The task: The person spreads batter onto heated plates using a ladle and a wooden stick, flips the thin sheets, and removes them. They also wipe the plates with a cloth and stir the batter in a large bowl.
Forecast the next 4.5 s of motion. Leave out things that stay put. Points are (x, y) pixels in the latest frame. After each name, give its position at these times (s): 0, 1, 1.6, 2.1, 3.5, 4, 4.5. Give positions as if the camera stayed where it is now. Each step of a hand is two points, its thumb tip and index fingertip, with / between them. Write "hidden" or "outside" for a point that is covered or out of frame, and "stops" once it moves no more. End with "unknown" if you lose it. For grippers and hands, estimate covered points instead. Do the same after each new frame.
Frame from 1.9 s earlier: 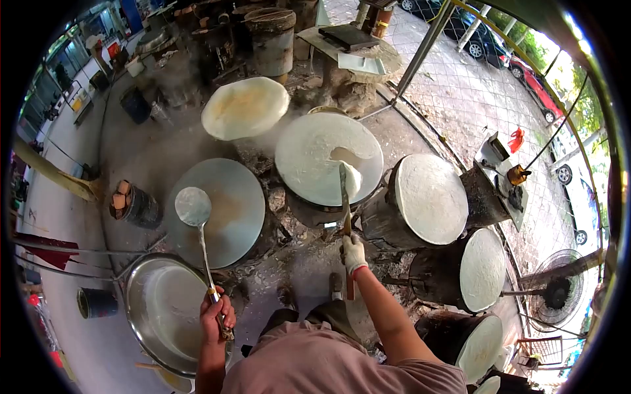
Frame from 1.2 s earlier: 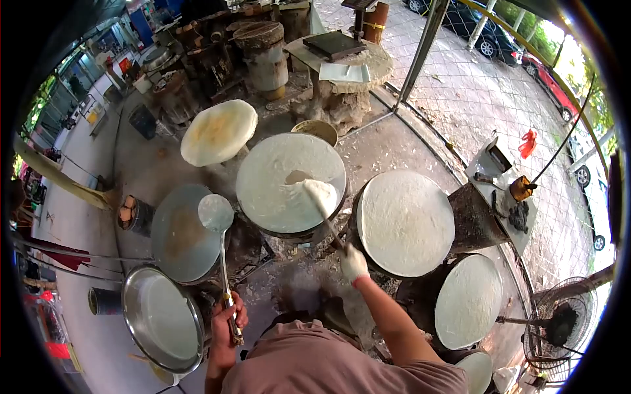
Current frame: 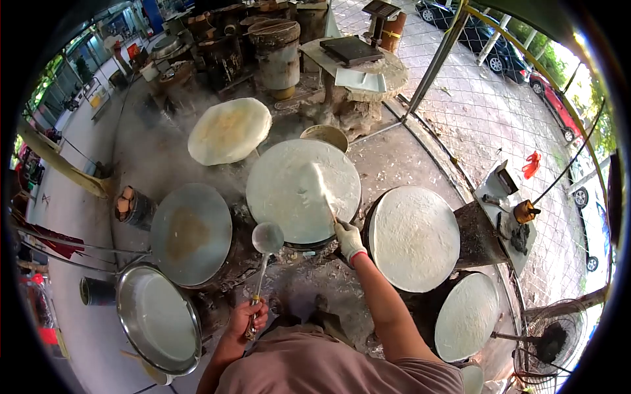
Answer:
long metal ladle: (262, 271) (263, 232) (172, 227) (169, 222) (140, 256) (125, 262) (138, 280)
flat wooden spreading stick: (333, 215) (338, 231) (264, 240) (208, 242) (167, 234) (173, 214) (177, 234)
left hand: (258, 304)/(262, 302) (264, 265)/(263, 273) (186, 265)/(188, 266) (169, 244)/(165, 238) (135, 289)/(133, 273) (139, 290)/(139, 288) (154, 299)/(154, 300)
right hand: (337, 225)/(336, 221) (339, 238)/(339, 231) (268, 254)/(267, 245) (207, 249)/(211, 242) (175, 243)/(178, 239) (178, 222)/(178, 219) (183, 228)/(185, 227)

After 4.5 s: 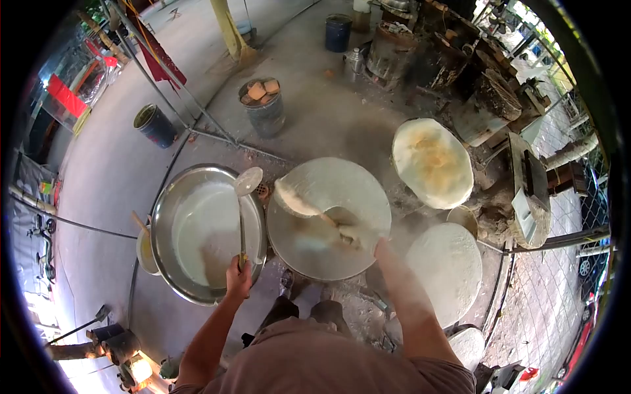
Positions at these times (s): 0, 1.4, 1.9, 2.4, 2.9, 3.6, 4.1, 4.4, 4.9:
long metal ladle: (243, 225) (242, 294) (159, 275) (167, 292) (230, 324) (266, 323) (258, 308) (281, 317) (277, 305)
flat wooden spreading stick: (333, 225) (327, 294) (264, 287) (297, 299) (338, 313) (383, 269) (362, 274) (355, 263) (354, 267)
left hand: (248, 263)/(246, 260) (225, 323)/(223, 314) (162, 313)/(168, 309) (173, 328)/(174, 321) (230, 352)/(236, 350) (257, 355)/(263, 350) (247, 338)/(253, 334) (272, 343)/(276, 339) (277, 328)/(271, 336)
right hand: (348, 230)/(347, 226) (331, 311)/(330, 309) (259, 294)/(258, 290) (291, 304)/(289, 303) (336, 324)/(337, 319) (379, 278)/(382, 272) (359, 289)/(362, 280) (358, 279)/(360, 272) (361, 278)/(358, 275)

